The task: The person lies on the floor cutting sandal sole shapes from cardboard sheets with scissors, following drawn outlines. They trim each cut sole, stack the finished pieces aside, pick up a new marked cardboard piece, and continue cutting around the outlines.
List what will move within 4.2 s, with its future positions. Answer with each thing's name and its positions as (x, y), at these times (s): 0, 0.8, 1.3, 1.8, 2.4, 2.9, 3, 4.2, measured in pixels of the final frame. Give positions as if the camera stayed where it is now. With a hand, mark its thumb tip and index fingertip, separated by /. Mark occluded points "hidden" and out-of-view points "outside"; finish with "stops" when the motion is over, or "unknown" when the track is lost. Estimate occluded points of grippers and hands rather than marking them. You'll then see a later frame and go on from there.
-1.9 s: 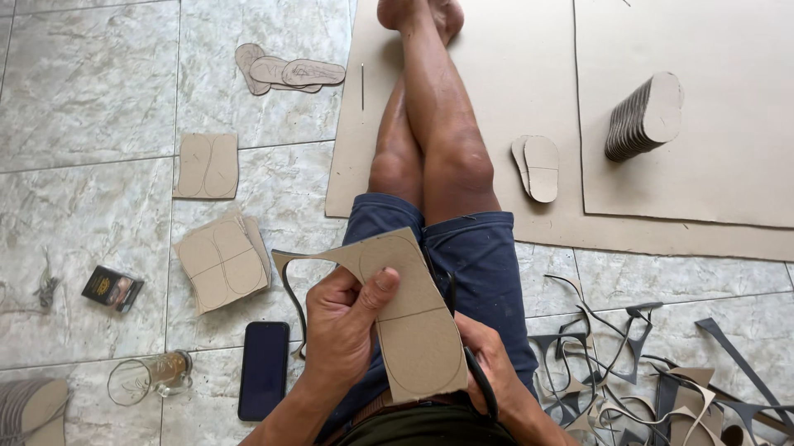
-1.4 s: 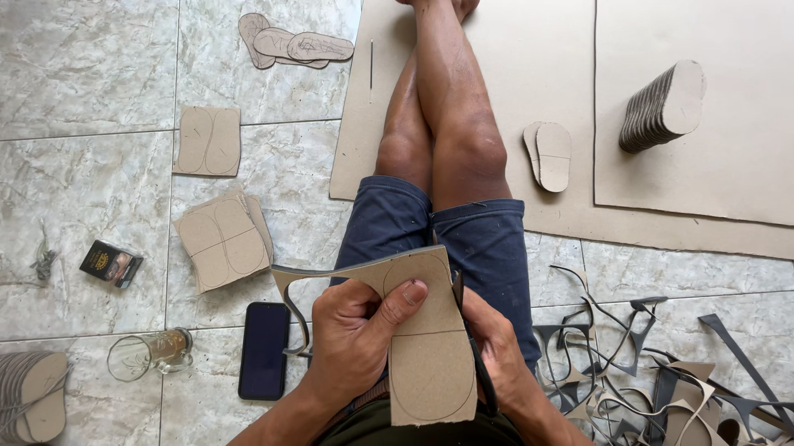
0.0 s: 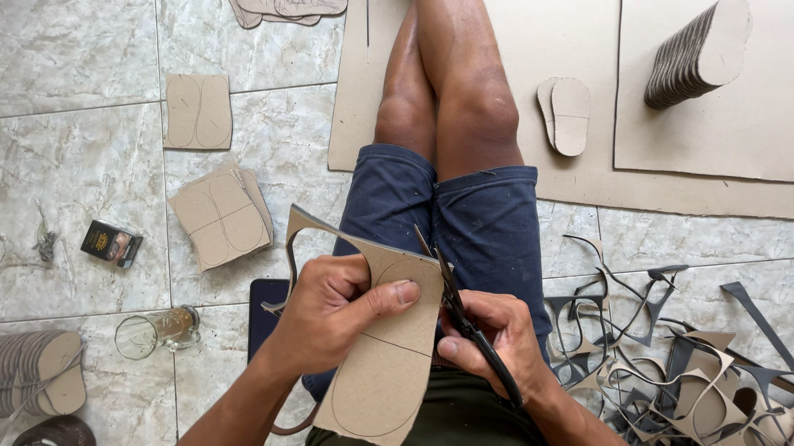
black scissors: (458, 312) (465, 289) (463, 300) (464, 301) (457, 301) (453, 303) (451, 304) (475, 341)
cardboard sole piece with dark backing: (388, 344) (364, 278) (355, 290) (356, 285) (345, 255) (344, 247) (343, 242) (397, 265)
long curved cardboard offcut strip: (296, 221) (387, 118) (366, 145) (380, 150) (428, 144) (447, 152) (454, 155) (545, 188)
left hand: (406, 293)/(416, 301) (444, 305)/(434, 267) (402, 277)/(411, 275) (398, 276)/(405, 272) (393, 272)/(397, 268) (394, 274)/(393, 274) (387, 274)/(385, 275) (404, 277)/(417, 298)
right hand: (439, 343)/(432, 320) (453, 325)/(443, 296) (460, 335)/(436, 280) (468, 342)/(435, 290) (458, 344)/(432, 305) (463, 352)/(437, 311) (464, 355)/(436, 318) (436, 338)/(440, 323)

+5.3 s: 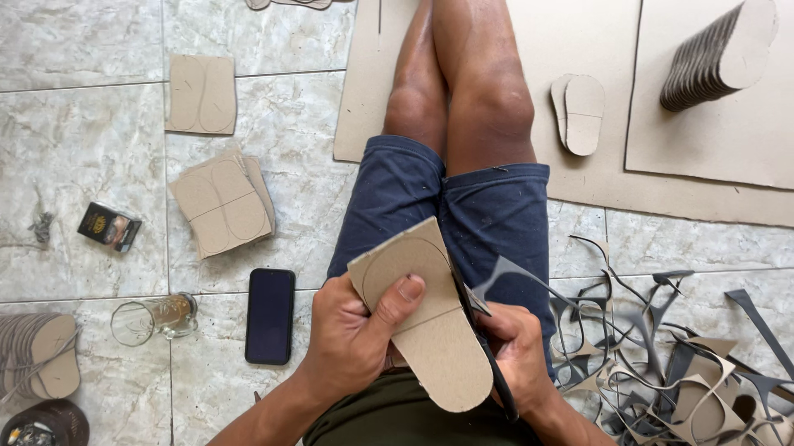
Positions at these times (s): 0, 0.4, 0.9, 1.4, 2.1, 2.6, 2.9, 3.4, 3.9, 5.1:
black scissors: (479, 334) (469, 328) (471, 323) (463, 317) (468, 310) (469, 308) (468, 311) (465, 310) (465, 314) (488, 269)
cardboard sole piece with dark backing: (422, 316) (422, 328) (422, 348) (392, 349) (361, 286) (358, 287) (352, 278) (350, 272) (354, 266) (461, 319)
long curved cardboard offcut strip: (533, 279) (529, 244) (536, 245) (523, 221) (512, 240) (514, 240) (505, 253) (495, 255) (492, 273) (475, 198)
left hand: (411, 285)/(432, 276) (411, 292)/(431, 285) (423, 302)/(443, 299) (410, 307)/(428, 309) (398, 276)/(415, 287) (397, 280)/(405, 279) (391, 277)/(397, 276) (394, 281)/(395, 284) (391, 288)/(390, 285) (450, 315)/(437, 235)
right hand: (445, 351)/(447, 321) (448, 338)/(453, 329) (455, 347)/(446, 321) (447, 350)/(455, 334) (454, 344)/(438, 305) (471, 351)/(448, 314) (463, 361)/(449, 327) (473, 363)/(451, 328) (470, 376)/(467, 342) (472, 313)/(456, 307)

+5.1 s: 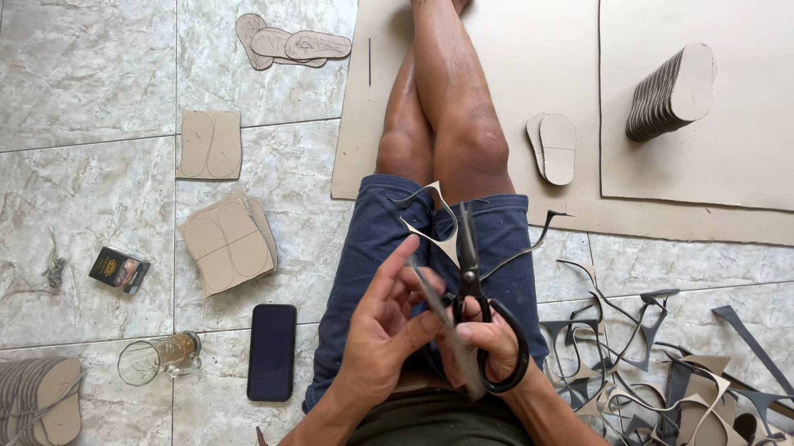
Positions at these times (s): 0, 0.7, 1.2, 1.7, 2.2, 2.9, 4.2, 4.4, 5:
black scissors: (471, 285) (469, 320) (510, 307) (508, 306) (488, 326) (686, 333) (478, 273) (402, 300) (367, 281)
cardboard sole piece with dark backing: (447, 328) (419, 333) (447, 285) (440, 289) (439, 314) (593, 250) hidden hidden (672, 77)
left hand: (433, 319)/(419, 251) (400, 302)/(412, 287) (399, 303)/(394, 257) (424, 318)/(432, 284) (425, 304)/(437, 278) (466, 303)/(463, 260) (331, 262)/(327, 238) (284, 262)/(267, 240) (233, 254)/(181, 244)
right hand: (459, 325)/(446, 322) (454, 344)/(462, 333) (465, 331)/(465, 311) (463, 332)/(458, 315) (461, 354)/(469, 322) (576, 308)/(590, 302) (444, 298)/(474, 254) (384, 328)/(397, 285) (359, 312)/(369, 310)

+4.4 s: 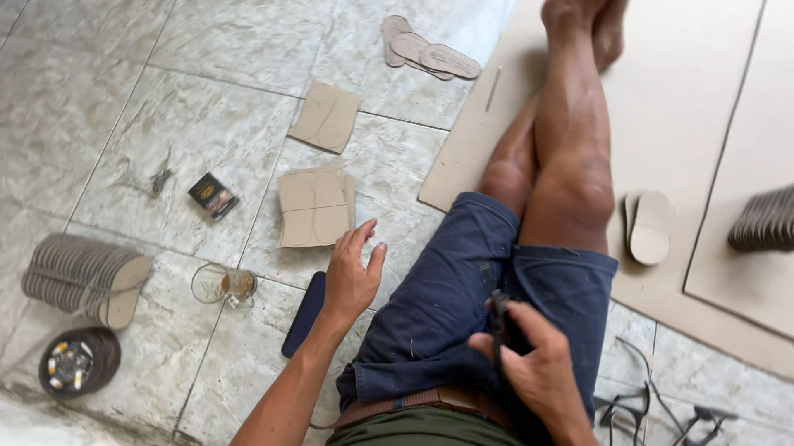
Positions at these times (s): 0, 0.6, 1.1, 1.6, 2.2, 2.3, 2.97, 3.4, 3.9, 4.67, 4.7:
black scissors: (500, 322) (457, 292) (450, 297) (526, 271) (507, 314) (507, 321) (499, 319) (496, 329) (503, 336) (488, 324) (488, 328)
cardboard sheet with drawn sole outlines: (313, 208) (313, 208) (301, 205) (470, 262) (450, 180) (464, 195) (461, 208) (454, 218) (466, 254) (444, 263) (440, 259)
cardboard half with one sole outline: hidden hidden hidden hidden hidden hidden hidden hidden (534, 230) (511, 235) (505, 225)
left hand: (383, 246)/(374, 221) (330, 222)/(290, 197) (325, 233)/(269, 200) (431, 287)/(408, 247) (468, 234)/(476, 246) (482, 251)/(487, 268) (473, 254)/(474, 275) (462, 252)/(453, 281) (469, 277)/(477, 295) (452, 260)/(453, 279) (451, 259)/(450, 277)
right hand: (474, 342)/(497, 307) (441, 318)/(449, 319) (433, 314)/(445, 316) (496, 292)/(488, 280) (514, 352)/(481, 320) (509, 350)/(479, 308) (489, 348)/(478, 316) (475, 351)/(484, 349) (473, 333)/(480, 319) (479, 351)/(472, 335) (479, 355)/(467, 342)

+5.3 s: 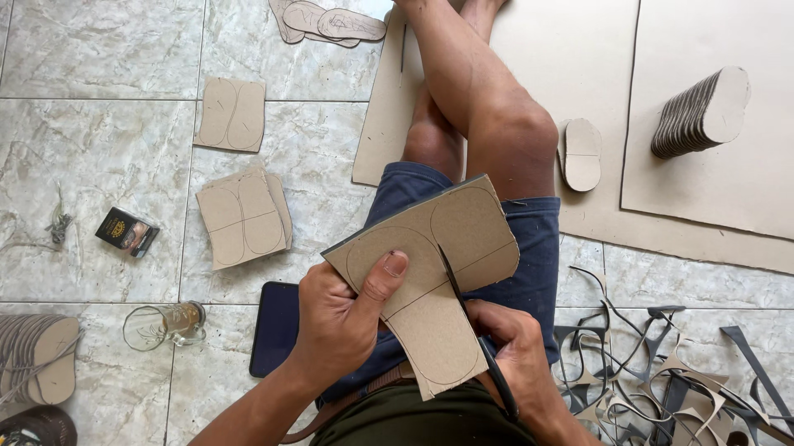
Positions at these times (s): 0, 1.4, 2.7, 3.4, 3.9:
cardboard sheet with drawn sole outlines: (409, 297) (408, 330) (377, 289) (371, 301) (377, 294)
cardboard half with one sole outline: (476, 235) (484, 266) (475, 264) (390, 238) (419, 227)
left hand: (396, 265)/(409, 282) (412, 282)/(424, 295) (453, 325)/(446, 304) (424, 291)/(436, 292) (420, 293)/(431, 294)
right hand: (443, 348)/(447, 327) (448, 344)/(447, 336) (459, 351)/(457, 335) (478, 357)/(452, 325) (486, 353)/(453, 312)

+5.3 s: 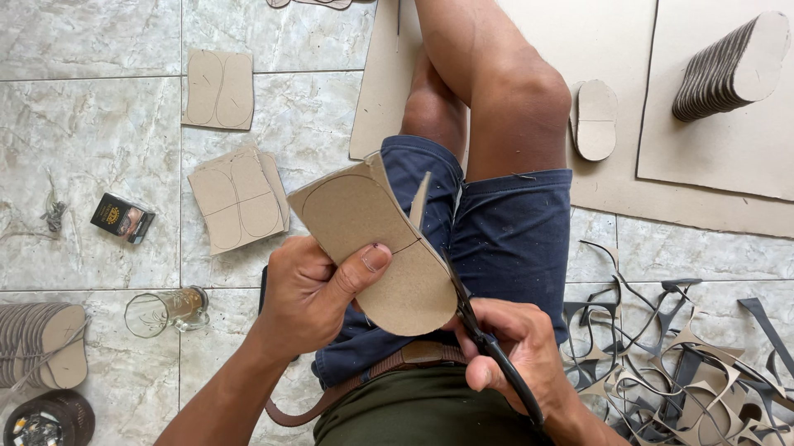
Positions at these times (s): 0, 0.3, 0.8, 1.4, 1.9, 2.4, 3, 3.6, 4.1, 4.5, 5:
black scissors: (469, 317) (473, 324) (479, 329) (492, 347) (502, 359) (504, 357) (483, 330) (480, 323) (469, 318) (482, 304) (485, 307)
cardboard sheet with drawn sole outlines: (378, 248) (395, 262) (400, 266) (422, 288) (440, 315) (451, 335) (441, 353) (412, 352) (383, 348) (378, 292) (376, 306)
cardboard half with one sole outline: (419, 202) (427, 200) (422, 195) (432, 213) (440, 229) stops
left hand: (377, 254)/(389, 258) (398, 269)/(408, 267) (402, 269)/(409, 283) (422, 277)/(432, 278) (424, 283)/(445, 275) (430, 285)/(447, 273) (435, 298)/(455, 289) (433, 302)/(451, 303) (417, 304)/(436, 307) (441, 285)/(438, 244) (425, 284)/(441, 289)
right hand: (473, 376)/(461, 341) (481, 375)/(459, 331) (456, 352)/(463, 342) (460, 351)/(473, 342) (454, 360)/(454, 330) (458, 368)/(454, 325) (471, 347)/(464, 328) (458, 351)/(468, 343) (457, 358)/(449, 331) (465, 346)/(462, 319) (486, 359)/(457, 303)

